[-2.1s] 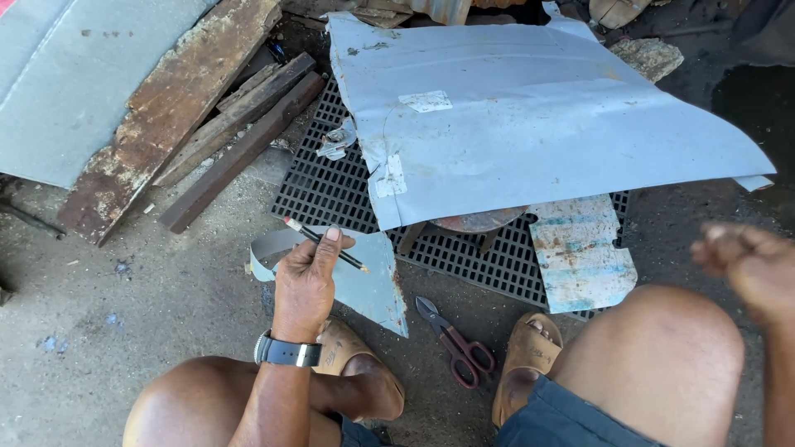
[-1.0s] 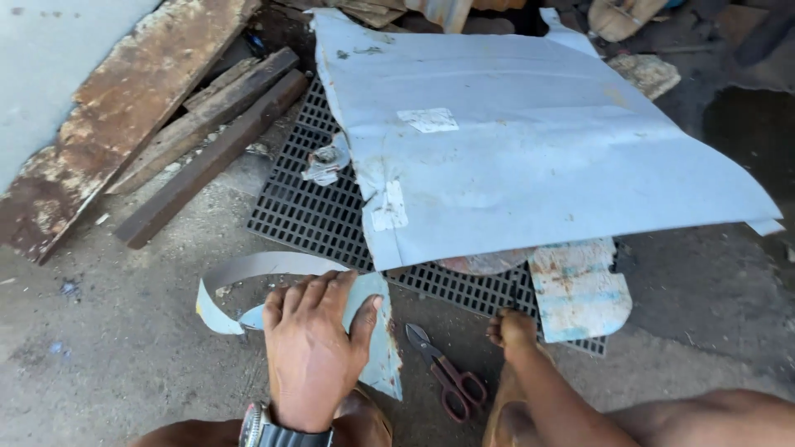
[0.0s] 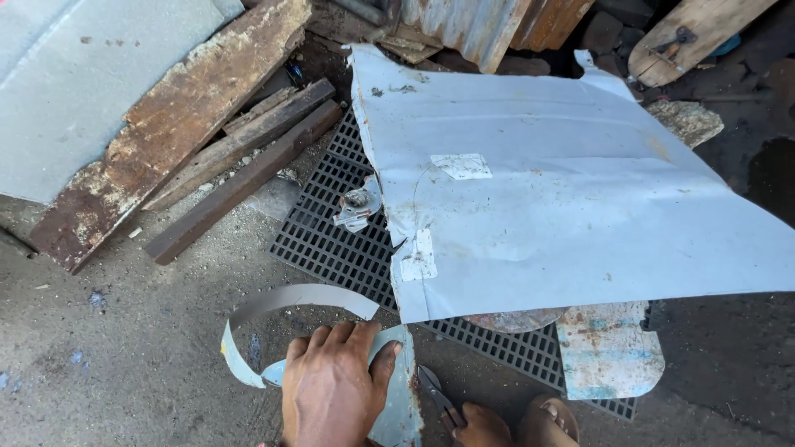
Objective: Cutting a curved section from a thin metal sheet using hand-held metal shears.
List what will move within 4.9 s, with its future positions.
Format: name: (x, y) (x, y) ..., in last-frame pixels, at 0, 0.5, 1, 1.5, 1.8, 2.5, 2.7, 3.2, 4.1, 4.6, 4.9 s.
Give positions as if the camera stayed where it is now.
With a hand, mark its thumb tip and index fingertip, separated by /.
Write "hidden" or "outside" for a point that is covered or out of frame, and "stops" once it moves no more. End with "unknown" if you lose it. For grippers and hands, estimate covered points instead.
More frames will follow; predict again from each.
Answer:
red-handled metal shears: (442, 402) outside outside outside outside (711, 286) (716, 281) (699, 271) (719, 352) outside outside
large pale blue metal sheet: (547, 192) (545, 205) (561, 211) (564, 201) (565, 196) (564, 194) (567, 194) (572, 192) (553, 232) (565, 215) (565, 216)
left hand: (392, 348)/(369, 332) (377, 369)/(371, 355) (406, 374)/(388, 337) (408, 339)/(394, 300) (404, 326)/(395, 278) (419, 308)/(390, 274) (421, 310)/(392, 270) (436, 275)/(407, 261) (456, 332)/(448, 300) (423, 341)/(421, 321) (425, 339)/(419, 316)
right hand: (458, 430)/(466, 426) outside outside/(524, 436) (559, 415)/(489, 414) (581, 435)/(524, 400) (709, 260)/(695, 256) (712, 257)/(696, 258) (684, 251)/(685, 252) (694, 336)/(695, 333) (700, 414)/(652, 392) outside/(589, 429)

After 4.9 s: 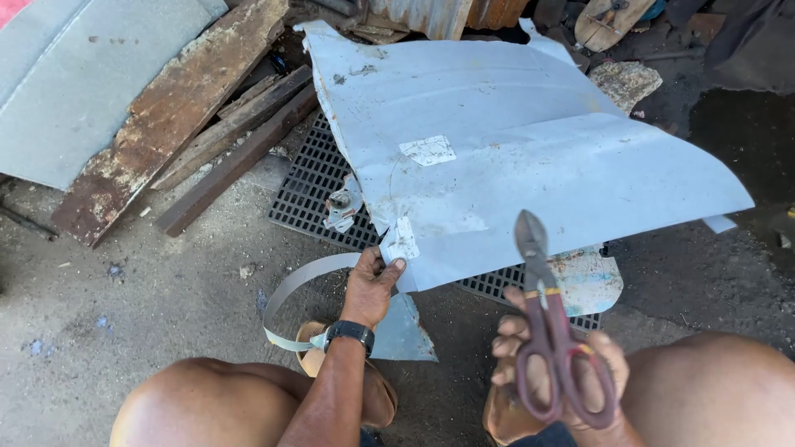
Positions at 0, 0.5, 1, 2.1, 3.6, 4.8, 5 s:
red-handled metal shears: (549, 317) (480, 330) (484, 336) (475, 329) (476, 337) (456, 333) (450, 337)
left hand: (400, 267)/(395, 251) (401, 270)/(400, 257) (399, 261)/(406, 266) (397, 258)/(400, 265) (402, 296)/(374, 242) (418, 295)/(383, 241) (415, 295)/(381, 242)
right hand: (593, 331)/(513, 291) (535, 322)/(469, 320) (532, 344)/(482, 345) (519, 353)/(483, 338) (497, 373)/(476, 348) (474, 366)/(454, 354) (456, 375)/(440, 344)

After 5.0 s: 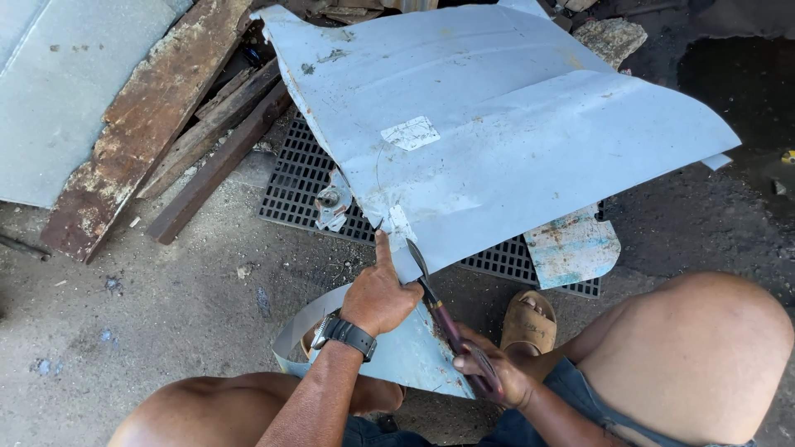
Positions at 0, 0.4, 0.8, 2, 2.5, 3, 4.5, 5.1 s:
left hand: (409, 284)/(371, 233) (408, 287)/(372, 233) (410, 289)/(372, 235) (431, 273)/(374, 234) (430, 276)/(372, 234) (434, 279)/(374, 234) stops
right hand: (457, 361)/(440, 331) (449, 347)/(436, 337) (440, 348)/(438, 337) (483, 328)/(448, 330) (455, 344)/(449, 325) (480, 319)/(447, 314) (450, 337)/(441, 321) (453, 335)/(442, 322)

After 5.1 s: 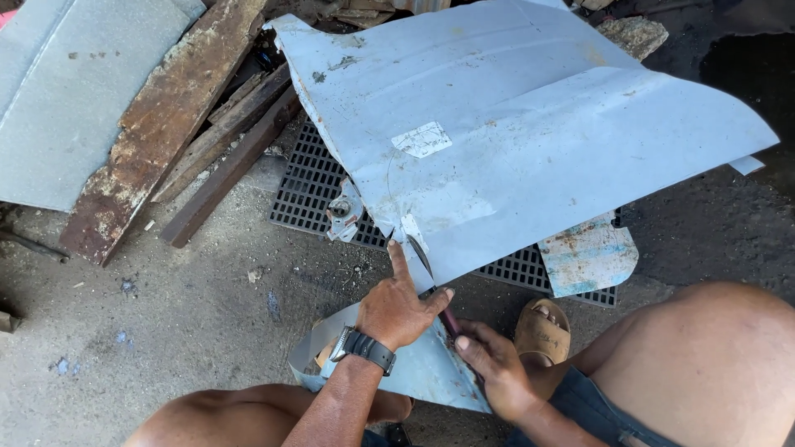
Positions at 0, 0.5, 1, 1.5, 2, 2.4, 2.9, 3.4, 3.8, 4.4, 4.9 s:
red-handled metal shears: (448, 319) (452, 320) (450, 313) (448, 310) (449, 310) (446, 308) (448, 307) (448, 302) (444, 301) stops
right hand: (461, 342)/(451, 328) (493, 334)/(458, 324) (454, 339)/(446, 317) (450, 333)/(448, 317) (472, 326)/(447, 322) (461, 342)/(454, 318) (464, 338)/(454, 307) (453, 325)/(447, 312) (452, 328)/(448, 312) (451, 323)/(446, 311) (457, 323)/(445, 308)

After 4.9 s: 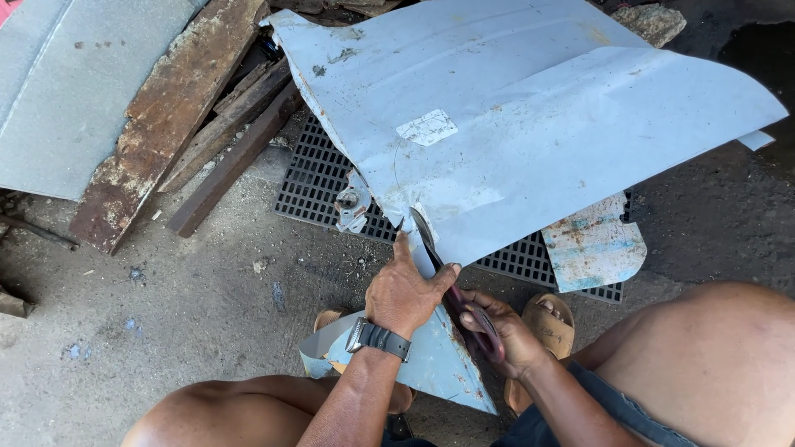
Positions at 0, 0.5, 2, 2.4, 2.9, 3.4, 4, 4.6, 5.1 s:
red-handled metal shears: (452, 291) (454, 296) (452, 298) (453, 295) (460, 322) (461, 310) (656, 180) (676, 140) (650, 131)
large pale blue metal sheet: (504, 117) (506, 121) (503, 122) (503, 123) (497, 116) (507, 118) (510, 108) (513, 107) (515, 102)
left hand: (453, 269)/(395, 236) (454, 266)/(394, 235) (429, 278)/(404, 244) (409, 264)/(399, 238) (362, 215)/(346, 211) (378, 211)/(368, 198) (392, 212)/(370, 189) (323, 55)/(315, 73) (346, 72)/(316, 90)
right hand: (466, 316)/(453, 301) (470, 317)/(457, 309) (478, 314)/(454, 307) (479, 312)/(457, 306) (476, 327)/(464, 334) (484, 327)/(471, 321) (657, 269)/(648, 245) (669, 162)/(667, 144) (645, 155)/(649, 146)

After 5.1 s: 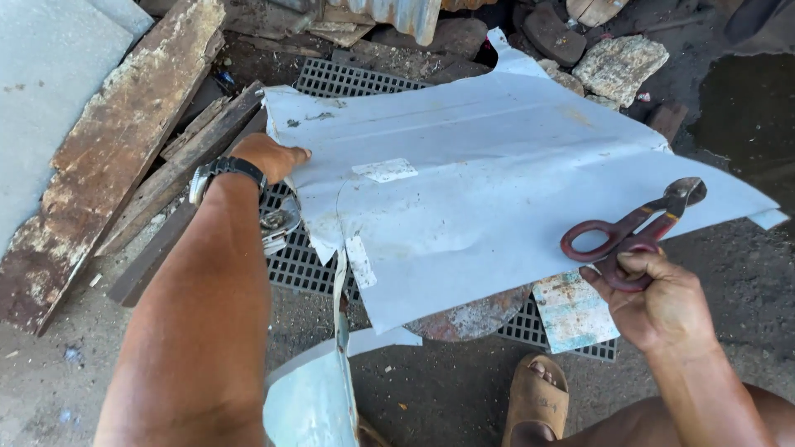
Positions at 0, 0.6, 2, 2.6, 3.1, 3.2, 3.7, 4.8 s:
red-handled metal shears: (636, 231) (630, 235) (615, 276) (616, 289) (621, 280) (622, 277) (651, 295) (504, 438)
large pale blue metal sheet: (491, 192) (498, 197) (476, 215) (466, 212) (486, 230) (487, 224) (483, 229) (475, 231)
left hand: (307, 154)/(274, 171) (301, 161)/(286, 174) (291, 207)/(294, 221) (418, 437)/(355, 379) (401, 443)/(372, 380) (403, 439)/(374, 377) (416, 445)/(383, 384) outside/(390, 396)
right hand: (632, 256)/(636, 248) (621, 271)/(620, 259) (607, 304)/(610, 298) (602, 315)/(604, 305) (602, 303)/(606, 295) (602, 301)/(606, 292) (653, 336)/(650, 313) outside

